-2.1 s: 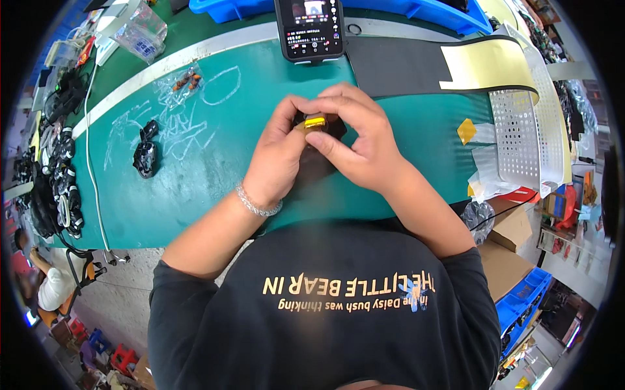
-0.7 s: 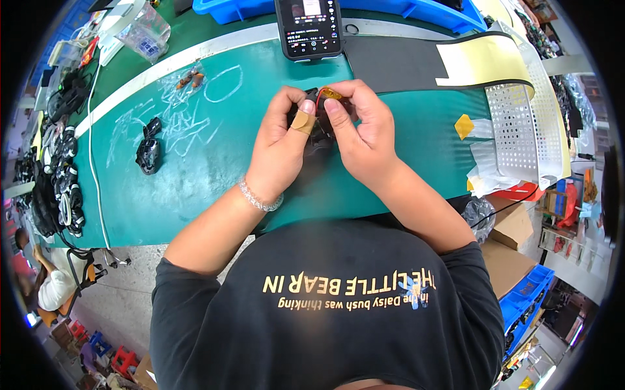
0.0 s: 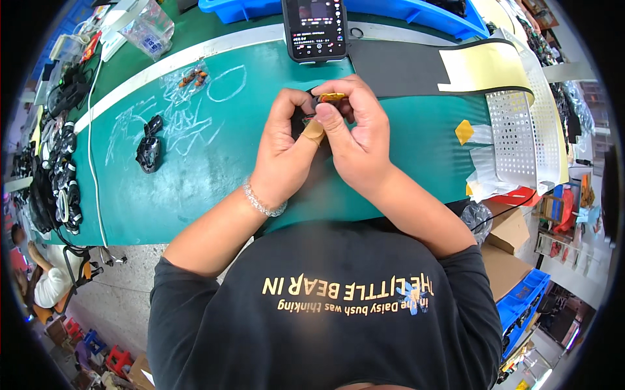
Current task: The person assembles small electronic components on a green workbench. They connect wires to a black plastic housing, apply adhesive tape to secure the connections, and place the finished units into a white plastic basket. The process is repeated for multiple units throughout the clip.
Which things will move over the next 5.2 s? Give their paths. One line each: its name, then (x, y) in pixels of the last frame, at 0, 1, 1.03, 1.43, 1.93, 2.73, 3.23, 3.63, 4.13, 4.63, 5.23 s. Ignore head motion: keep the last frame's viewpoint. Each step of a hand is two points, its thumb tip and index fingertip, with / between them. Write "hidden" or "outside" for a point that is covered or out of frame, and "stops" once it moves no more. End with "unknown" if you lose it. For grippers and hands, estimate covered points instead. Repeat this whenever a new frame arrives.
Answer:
black plastic housing with wired battery: (312, 115) (331, 132) (331, 132) (333, 144) (326, 140) (340, 139) (350, 145) (351, 165) (347, 178) (334, 138) (332, 143)
left hand: (325, 117)/(315, 113) (334, 126)/(333, 110) (334, 126)/(334, 111) (331, 135)/(342, 121) (322, 128)/(337, 113) (337, 135)/(335, 119) (352, 157)/(345, 132) (354, 172)/(344, 146) (354, 192)/(348, 167) (324, 136)/(317, 120) (327, 156)/(307, 119)
right hand: (316, 108)/(321, 99) (344, 121)/(344, 112) (344, 122)/(344, 112) (348, 124)/(344, 113) (335, 108)/(338, 105) (355, 122)/(346, 128) (358, 146)/(357, 125) (355, 164)/(360, 142) (348, 182)/(359, 176) (328, 158)/(330, 130) (323, 179)/(327, 133)

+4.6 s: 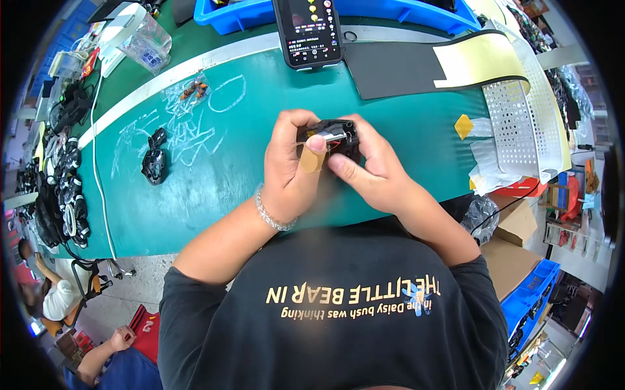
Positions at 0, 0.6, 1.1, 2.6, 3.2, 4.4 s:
black plastic housing with wired battery: (334, 140) (341, 146) (551, 130) hidden hidden hidden
black plastic housing with wired battery: hidden hidden hidden hidden outside (339, 128)
left hand: (324, 139)/(315, 124) (328, 158)/(305, 124) (317, 146)/(316, 119) (327, 123)/(334, 125) (329, 118)/(330, 120) (333, 122)/(333, 91)
right hand: (329, 161)/(330, 133) (325, 181)/(326, 136) (561, 121)/(548, 107) (505, 62)/(506, 50) outside (375, 162)/(378, 128)

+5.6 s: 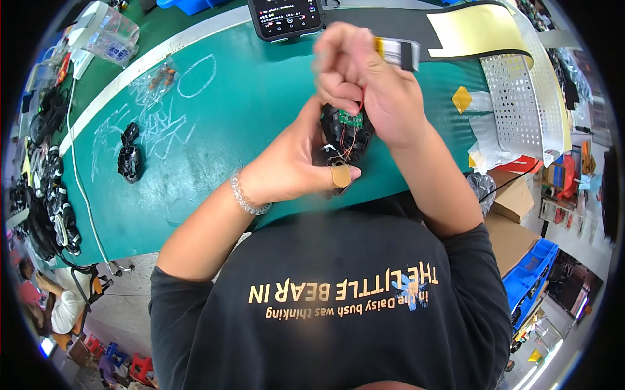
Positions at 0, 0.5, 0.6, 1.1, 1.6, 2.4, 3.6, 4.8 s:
black plastic housing with wired battery: (346, 136) (341, 164) (340, 180) (396, 156) (368, 108) (406, 111) (317, 127) (303, 117)
left hand: (360, 170)/(348, 108) (334, 167)/(337, 144) (316, 181)/(324, 145) (401, 139)/(391, 146) (333, 69)/(345, 77) (400, 99)/(390, 91) (309, 117)/(305, 99) (298, 116)/(287, 98)
right hand: (371, 29)/(328, 68) (303, 131)/(296, 147) (286, 156)/(291, 177) (380, 88)/(368, 47) (395, 115)/(395, 81) (424, 101)/(414, 95) (359, 112)/(353, 92) (338, 112)/(335, 101)

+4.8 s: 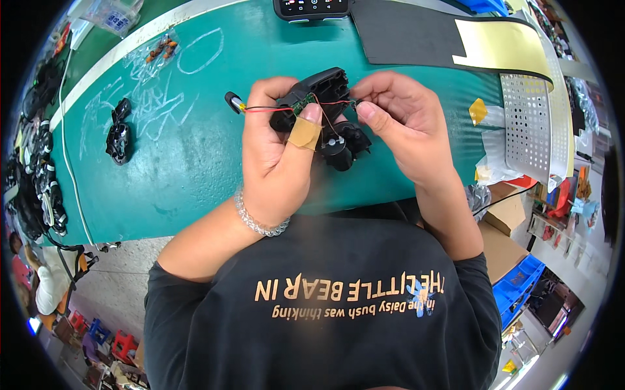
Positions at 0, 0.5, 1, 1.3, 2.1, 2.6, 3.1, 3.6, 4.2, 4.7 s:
black plastic housing with wired battery: (320, 109) (324, 110) (326, 114) (336, 125) (316, 123) (340, 136) (352, 168) (375, 194) (352, 144) (363, 153)
left hand: (317, 109)/(306, 86) (329, 118)/(314, 91) (328, 120)/(321, 97) (335, 134)/(329, 107) (320, 128)/(301, 107) (339, 137)/(323, 108) (349, 176)/(339, 146) (360, 194)/(384, 180) (353, 128)/(355, 109) (358, 157)/(371, 117)
right hand: (359, 109)/(356, 96) (356, 105)/(363, 98) (359, 101)/(360, 92) (363, 113)/(352, 103) (333, 113)/(355, 107) (364, 134)/(364, 122) (379, 170)/(381, 161) (328, 101)/(309, 108) (413, 103)/(404, 79) (392, 118)/(393, 114)

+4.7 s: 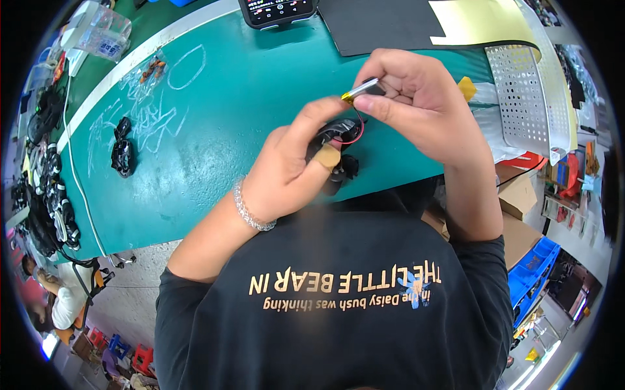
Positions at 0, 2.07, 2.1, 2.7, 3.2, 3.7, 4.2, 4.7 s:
black plastic housing with wired battery: (339, 141) (312, 124) (313, 123) (313, 122) (314, 123) (314, 125) (314, 125) (319, 128)
black adhesive foam strip: hidden hidden hidden hidden hidden hidden (435, 33) (413, 56)
left hand: (336, 147)/(345, 107) (302, 132)/(314, 104) (300, 135)/(314, 104) (310, 121)/(313, 106) (301, 129)/(313, 100) (309, 123)/(315, 105) (309, 125)/(314, 107) (307, 134)/(320, 105)
right hand: (362, 104)/(363, 99) (580, 311)/(575, 323) (582, 312)/(577, 325) (441, 31)/(455, 33) (434, 35)/(444, 36) (437, 35)/(445, 34) (442, 27)/(451, 33) (420, 55)/(425, 39)

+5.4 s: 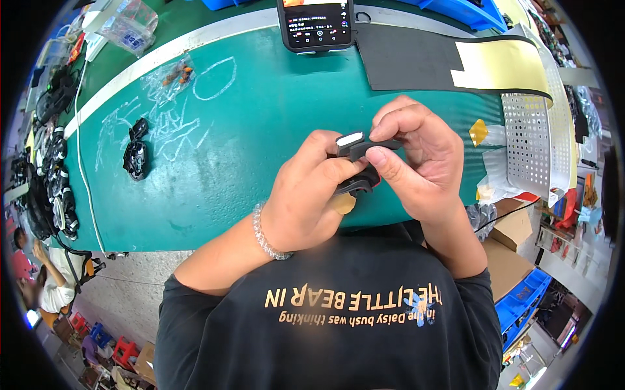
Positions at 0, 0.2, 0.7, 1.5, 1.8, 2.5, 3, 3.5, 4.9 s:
black plastic housing with wired battery: (359, 179) (361, 179) (359, 177) (357, 186) (354, 187) (348, 183) (349, 194) (363, 186) (328, 156)
black adhesive foam strip: (373, 148) (372, 149) (371, 149) (373, 155) (371, 155) (356, 147) (359, 169) (391, 165) hidden
left hand: (341, 185)/(364, 163) (342, 186)/(365, 163) (343, 182)/(360, 165) (347, 188)/(363, 171) (342, 186)/(358, 165) (341, 182)/(354, 165) (347, 192)/(364, 177) (339, 188)/(363, 164) (336, 148)/(331, 130)
right hand: (371, 152)/(378, 137) (372, 151)/(378, 138) (369, 154)/(375, 138) (362, 165)/(364, 146) (366, 148)/(388, 134) (357, 158)/(372, 141) (356, 180)/(361, 152) (381, 170)/(386, 150) (349, 116)/(369, 117)

